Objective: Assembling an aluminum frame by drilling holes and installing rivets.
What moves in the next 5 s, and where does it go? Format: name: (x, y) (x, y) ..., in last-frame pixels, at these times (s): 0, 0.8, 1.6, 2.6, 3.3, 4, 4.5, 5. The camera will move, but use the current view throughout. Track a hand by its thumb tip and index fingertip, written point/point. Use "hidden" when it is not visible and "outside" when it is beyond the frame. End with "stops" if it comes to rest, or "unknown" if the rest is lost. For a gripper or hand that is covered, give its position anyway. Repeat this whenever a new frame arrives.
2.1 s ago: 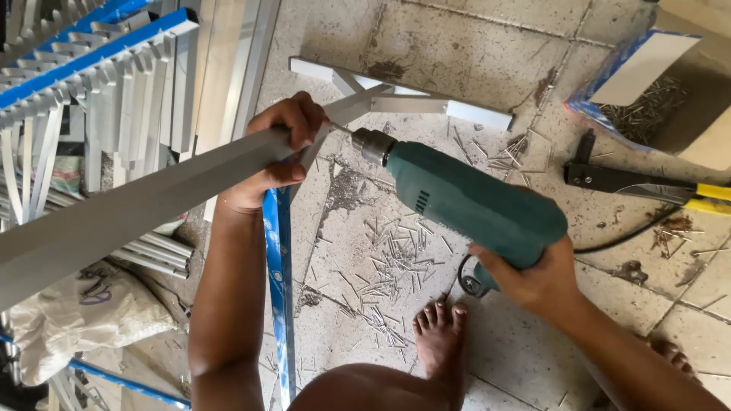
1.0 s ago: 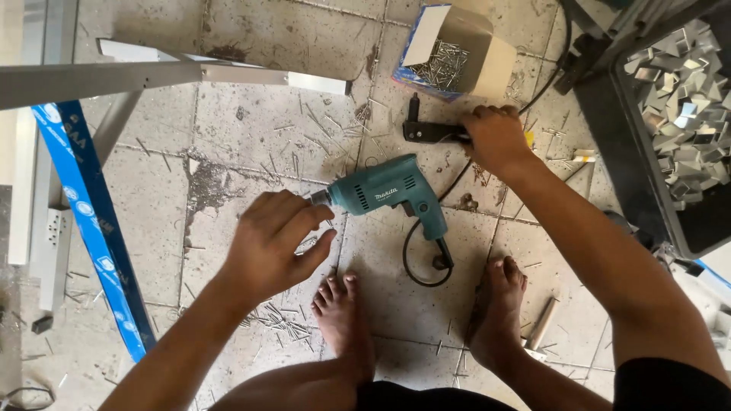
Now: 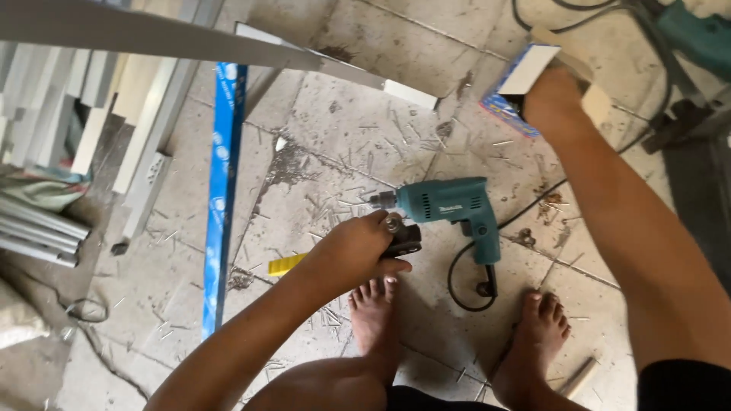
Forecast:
yellow-handled rivet gun: (371, 245) (399, 295) (393, 302) (376, 278) (323, 185) (297, 182) (292, 178) (289, 172)
small silver rivet: hidden (396, 223) (382, 249) (370, 229) (255, 129) hidden hidden hidden
left hand: (411, 270)/(383, 249) (434, 283)/(407, 276) (395, 324)/(390, 292) (385, 288)/(373, 260) (323, 163)/(261, 152) (308, 141)/(215, 110) (306, 139)/(209, 104) (305, 130)/(219, 101)
right hand: (534, 96)/(532, 87) (395, 211)/(393, 203) (380, 242)/(376, 239) (370, 223)/(374, 219) (299, 265)/(297, 226) (289, 262)/(288, 223) (282, 255)/(274, 219) (280, 239)/(289, 240)

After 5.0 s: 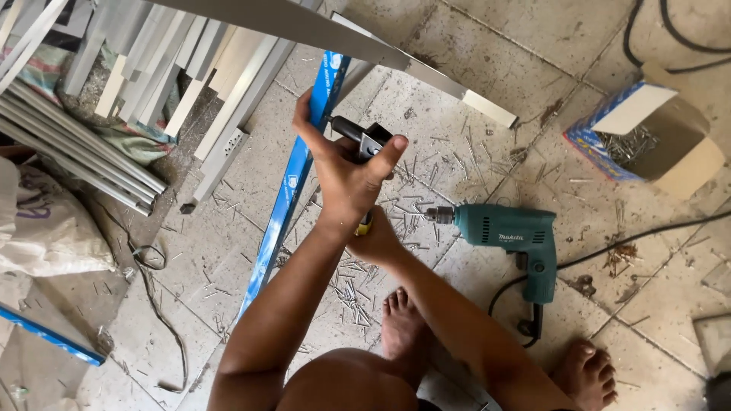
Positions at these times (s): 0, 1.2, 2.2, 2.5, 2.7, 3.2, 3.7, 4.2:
yellow-handled rivet gun: (368, 171) (452, 221) (520, 291) (498, 286) (489, 283) (470, 278) (445, 161) (417, 130)
small silver rivet: hidden hidden hidden hidden (529, 239) (487, 238) (411, 91) (385, 61)
left hand: (402, 136)/(325, 96) (477, 240)/(453, 217) (511, 320)/(505, 284) (491, 300)/(496, 276) (479, 299)/(489, 267) (453, 299)/(465, 267) (480, 136)/(446, 150) (450, 111)/(385, 73)
right hand: (340, 231)/(350, 235) (472, 310)/(516, 331) (644, 147)/(653, 146) (584, 215)/(561, 210) (539, 236)/(528, 237) (483, 220)/(478, 224) (397, 227)/(400, 194) (372, 187)/(375, 166)

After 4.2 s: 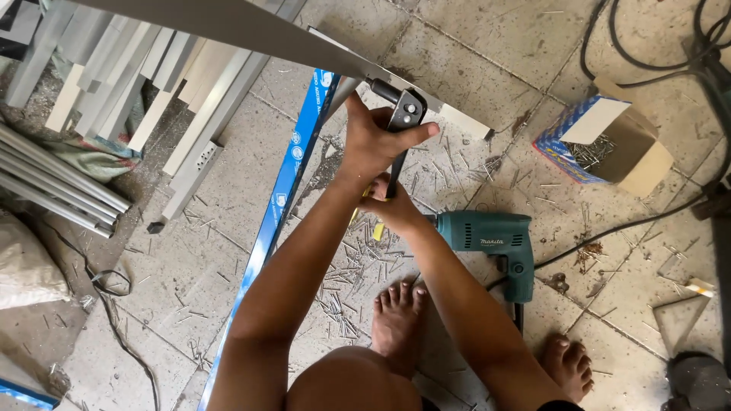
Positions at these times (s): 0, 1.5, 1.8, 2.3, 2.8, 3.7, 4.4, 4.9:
yellow-handled rivet gun: (399, 146) (408, 145) (400, 142) (404, 190) (476, 284) (470, 287) (464, 281) (455, 277)
left hand: (434, 129)/(369, 92) (431, 113)/(369, 90) (436, 114)/(371, 92) (446, 184)/(430, 176) (465, 308)/(464, 278) (459, 311)/(461, 284) (454, 296)/(454, 270) (444, 293)/(445, 266)
right hand: (354, 202)/(356, 181) (412, 197)/(416, 198) (355, 203)/(352, 191) (384, 254)/(389, 248) (588, 148)/(597, 149) (574, 149)/(582, 138) (477, 223)/(471, 219) (465, 212)/(460, 206)

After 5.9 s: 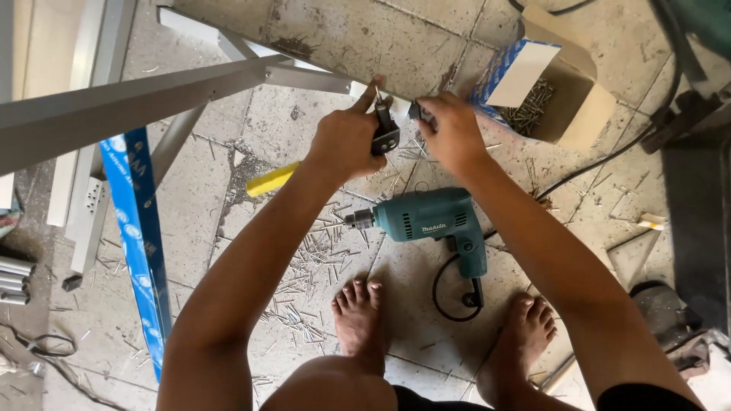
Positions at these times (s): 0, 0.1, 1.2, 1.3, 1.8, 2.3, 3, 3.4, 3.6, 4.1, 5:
yellow-handled rivet gun: (360, 146) (360, 144) (362, 138) (367, 137) (357, 147) (307, 172) (290, 165) (283, 162) (299, 157) (306, 160) (295, 160)
aluminum frame with blue-film bar: (128, 160) (127, 163) (126, 180) stops
small silver rivet: (378, 95) (381, 98) (384, 91) (388, 91) (346, 66) (245, 104) hidden hidden hidden hidden hidden
left hand: (375, 160)/(385, 113) (376, 158)/(385, 133) (382, 153)/(383, 133) (383, 152)/(385, 134) (399, 154)/(374, 140) (332, 168)/(231, 125) (321, 157)/(233, 117) (311, 135)/(223, 107) (320, 125)/(245, 119) (316, 131)/(230, 102) (313, 135)/(225, 91)
right hand: (417, 120)/(418, 101) (416, 120)/(416, 100) (434, 124)/(437, 105) (420, 115)/(426, 104) (398, 186)/(389, 143) (289, 226)/(280, 207) (273, 223)/(263, 201) (281, 222)/(294, 212) (296, 252)/(277, 197) (318, 242)/(299, 199) (267, 236)/(263, 212)

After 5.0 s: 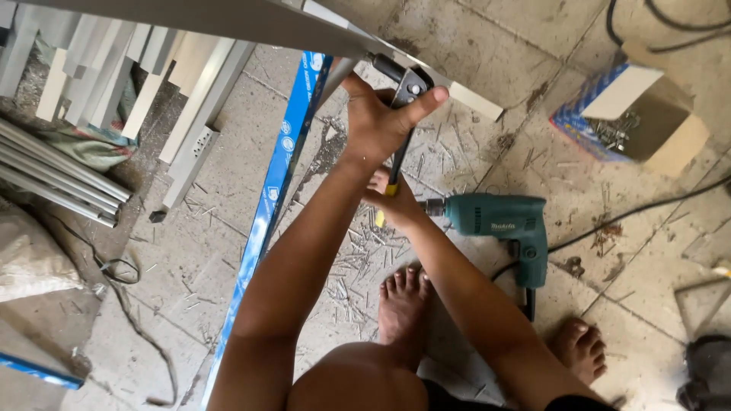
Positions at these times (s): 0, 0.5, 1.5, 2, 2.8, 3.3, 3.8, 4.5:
yellow-handled rivet gun: (404, 126) (417, 128) (466, 205) (495, 287) (461, 273) (408, 210) (389, 187) (377, 183)
small silver rivet: hidden hidden hidden hidden (490, 226) (346, 143) (328, 115) hidden
left hand: (444, 93)/(368, 54) (442, 100)/(376, 73) (491, 226)/(482, 205) (497, 331)/(478, 279) (449, 302)/(451, 262) (453, 206)/(422, 205) (400, 165)/(274, 121) (406, 156)/(297, 97)
right hand: (355, 194)/(353, 174) (406, 210)/(386, 183) (520, 269)/(543, 296) (600, 103)/(615, 101) (489, 207)/(482, 212) (449, 285)/(422, 227) (357, 248)/(357, 219) (341, 246)/(339, 211)

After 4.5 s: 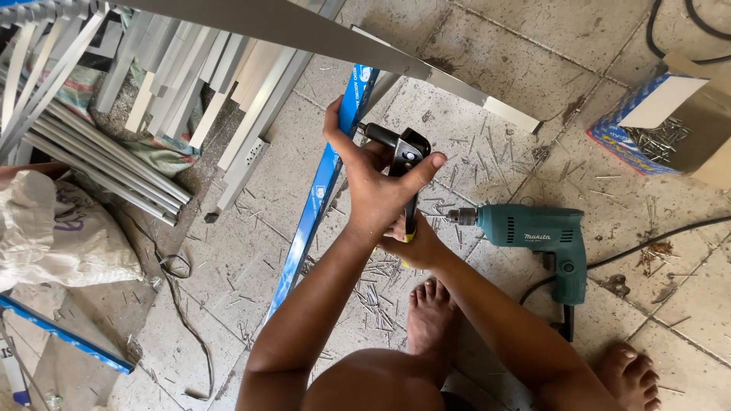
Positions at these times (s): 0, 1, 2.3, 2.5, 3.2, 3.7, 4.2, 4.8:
yellow-handled rivet gun: (408, 183) (427, 175) (442, 163) (558, 163) (721, 370) outside outside outside
aluminum frame with blue-film bar: (354, 97) (363, 87) (383, 87) (383, 87) outside outside outside outside
left hand: (435, 154)/(341, 101) (443, 149)/(346, 95) (483, 181)/(355, 109) (410, 205)/(341, 178) outside outside outside outside
right hand: (372, 245)/(372, 212) (392, 251)/(385, 220) (398, 217)/(403, 215) (516, 221)/(531, 227) (572, 359)/(580, 342) (577, 369)/(582, 346) (572, 116)/(581, 83) (644, 32)/(655, 4)

